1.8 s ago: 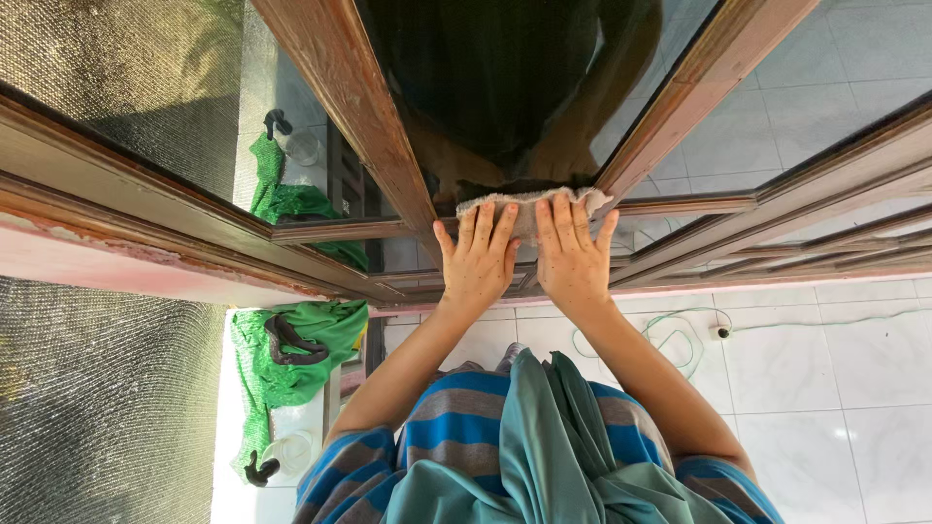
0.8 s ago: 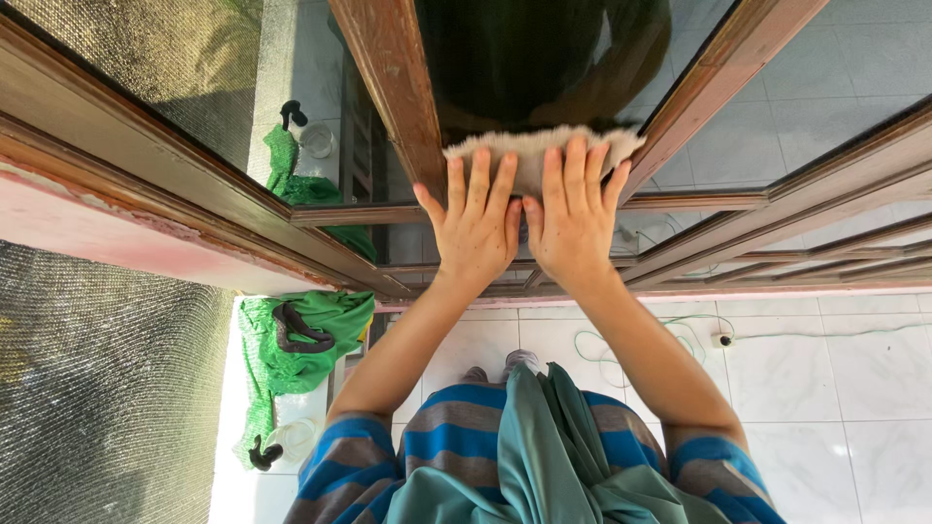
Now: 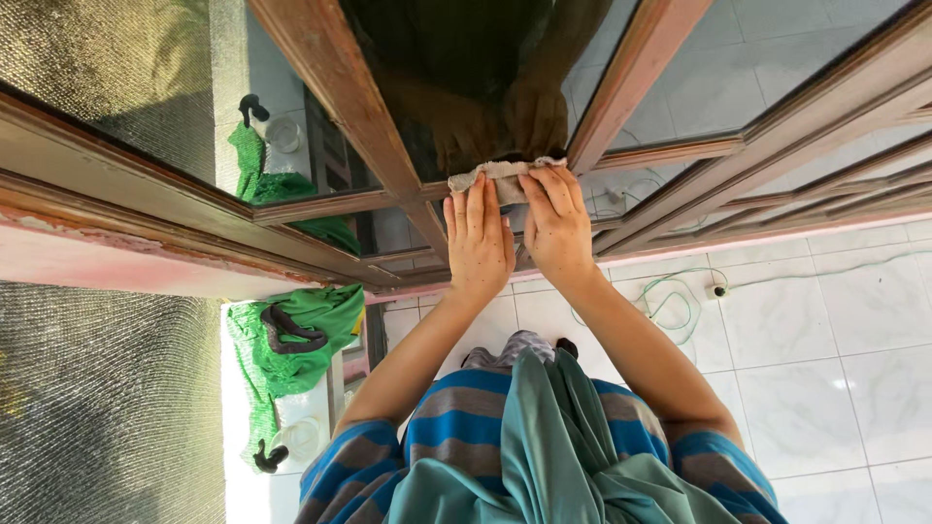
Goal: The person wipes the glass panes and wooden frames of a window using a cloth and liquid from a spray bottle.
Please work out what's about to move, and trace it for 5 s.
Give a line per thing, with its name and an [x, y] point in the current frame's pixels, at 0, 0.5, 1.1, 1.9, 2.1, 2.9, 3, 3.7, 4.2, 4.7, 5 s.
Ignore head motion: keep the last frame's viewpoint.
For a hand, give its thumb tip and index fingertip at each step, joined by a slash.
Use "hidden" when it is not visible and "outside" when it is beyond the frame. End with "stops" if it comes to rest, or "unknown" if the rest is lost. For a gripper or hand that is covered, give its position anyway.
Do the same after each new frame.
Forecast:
beige cleaning cloth: [508, 182] [644, 142] outside outside [731, 59] [652, 121] [635, 161] [611, 162] [736, 158] [905, 107] [918, 105]
left hand: [507, 226]/[488, 186] [628, 187]/[608, 144] [640, 45]/outside [727, 5]/outside [668, 122]/[703, 67] [634, 171]/[639, 125] [626, 198]/[625, 156] [608, 198]/[599, 162] [714, 202]/[709, 157] [873, 145]/[874, 101] [891, 150]/[881, 104]
right hand: [533, 205]/[525, 179] [660, 183]/[677, 140] [693, 36]/outside outside [722, 113]/[732, 72] [658, 167]/[661, 126] [641, 195]/[645, 157] [619, 195]/[621, 164] [754, 193]/[765, 159] [907, 142]/outside [902, 144]/outside

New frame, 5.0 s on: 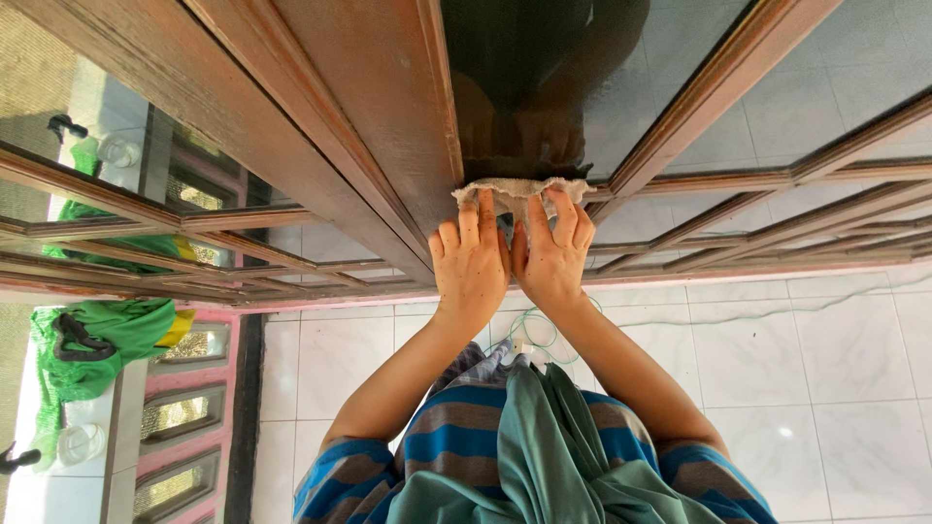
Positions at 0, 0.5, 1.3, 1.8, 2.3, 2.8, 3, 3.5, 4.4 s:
beige cleaning cloth: [518, 195] [513, 196] outside outside [557, 176] [586, 76] [551, 196] [586, 123] [686, 147]
left hand: [500, 235]/[481, 192] [505, 233]/[493, 195] [491, 58]/outside [590, 47]/outside [535, 216]/[542, 180] [533, 145]/[554, 83] [524, 233]/[534, 193] [550, 183]/[560, 138] [670, 189]/[665, 147]
right hand: [520, 229]/[531, 199] [513, 225]/[523, 191] [530, 47]/outside [630, 28]/outside [554, 209]/[567, 174] [577, 126]/[594, 69] [541, 223]/[553, 194] [582, 153]/[592, 114] [676, 190]/[707, 143]

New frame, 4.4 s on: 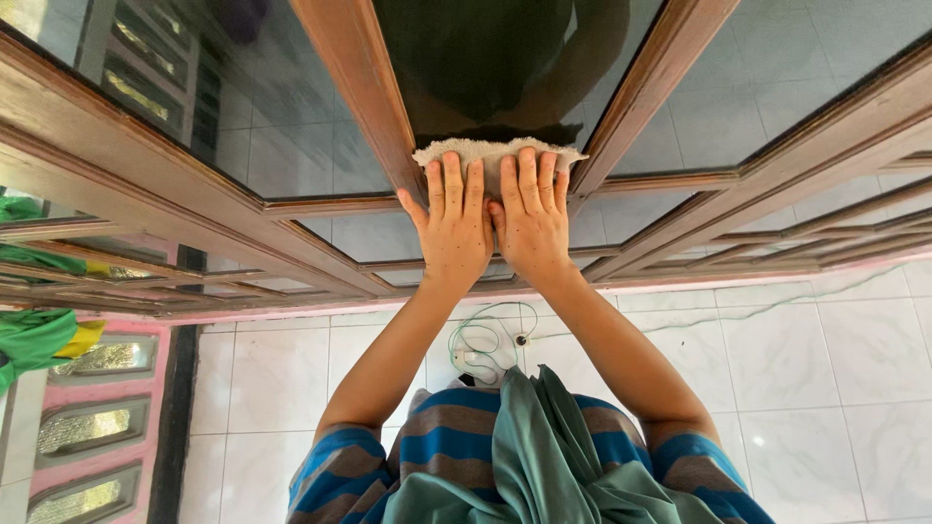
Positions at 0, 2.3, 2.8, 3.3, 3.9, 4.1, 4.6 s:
beige cleaning cloth: [494, 160] hidden [549, 133] [540, 161] [688, 130] [698, 92] outside

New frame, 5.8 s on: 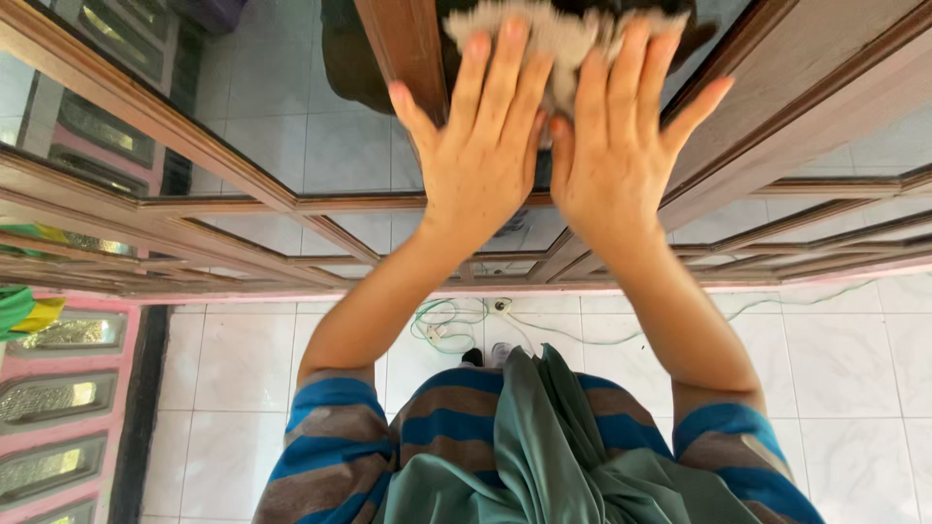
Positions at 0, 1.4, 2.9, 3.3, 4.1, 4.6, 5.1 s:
beige cleaning cloth: [564, 47] [906, 155] outside [814, 173] [757, 199] outside outside
left hand: [529, 115]/[531, 56] [826, 210]/[870, 159] [930, 106]/outside [781, 209]/[804, 170] [720, 242]/[743, 201] [876, 240]/[894, 195] outside
right hand: [564, 122]/[601, 56] [926, 198]/outside outside [798, 200]/[830, 171] [783, 224]/[791, 199] outside outside

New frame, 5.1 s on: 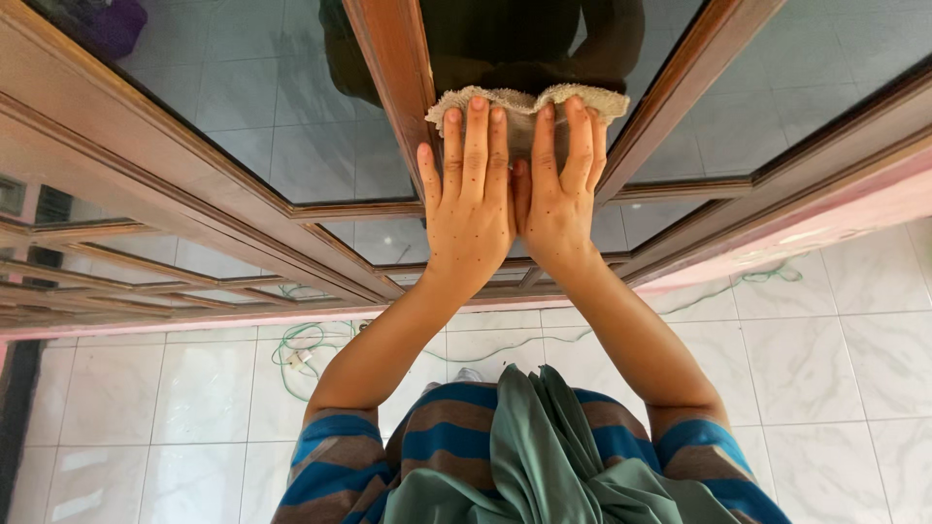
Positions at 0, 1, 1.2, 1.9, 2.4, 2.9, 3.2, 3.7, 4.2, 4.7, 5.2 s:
beige cleaning cloth: [523, 119] outside [592, 50] [545, 62] [509, 204] [594, 193] [629, 182] [717, 7] outside [655, 197] [728, 124]
left hand: [507, 160]/[490, 108] [522, 52]/outside [514, 114]/[545, 57] [502, 132]/[505, 71] [501, 249]/[498, 210] [583, 235]/[585, 196] [621, 223]/[612, 188] [668, 83]/[691, 17] [783, 43]/outside [648, 232]/[637, 197] [689, 150]/[719, 114]
right hand: [529, 156]/[547, 109] [624, 36]/outside [600, 89]/[611, 30] [545, 128]/[568, 69] [513, 245]/[515, 211] [607, 231]/[619, 196] [634, 216]/[643, 180] [718, 79]/[730, 13] [914, 3]/outside [655, 229]/[675, 196] [741, 138]/[757, 123]

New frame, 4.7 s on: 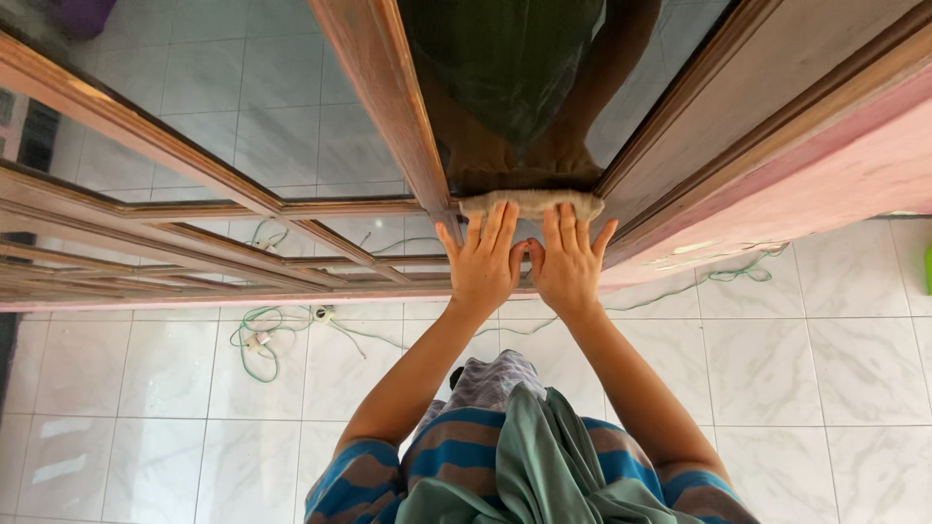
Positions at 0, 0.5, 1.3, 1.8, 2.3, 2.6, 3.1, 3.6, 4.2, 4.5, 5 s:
beige cleaning cloth: [530, 205] [538, 139] [513, 228] [511, 243] [507, 259] [511, 250] [507, 259] [450, 258] [418, 231] [427, 227] [421, 254]
left hand: [522, 242]/[510, 205] [503, 165]/[518, 130] [501, 256]/[494, 231] [502, 270]/[495, 243] [498, 287]/[498, 263] [499, 275]/[496, 246] [503, 282]/[505, 258] [432, 298]/[425, 276] [415, 258]/[400, 227] [420, 249]/[406, 223] [412, 273]/[415, 252]
right hand: [531, 239]/[551, 206] [559, 154]/[569, 139] [533, 235]/[532, 225] [524, 257]/[525, 240] [526, 277]/[522, 260] [526, 262]/[530, 248] [528, 274]/[525, 257] [459, 272]/[455, 255] [426, 252]/[428, 228] [428, 247]/[442, 221] [422, 276]/[429, 254]

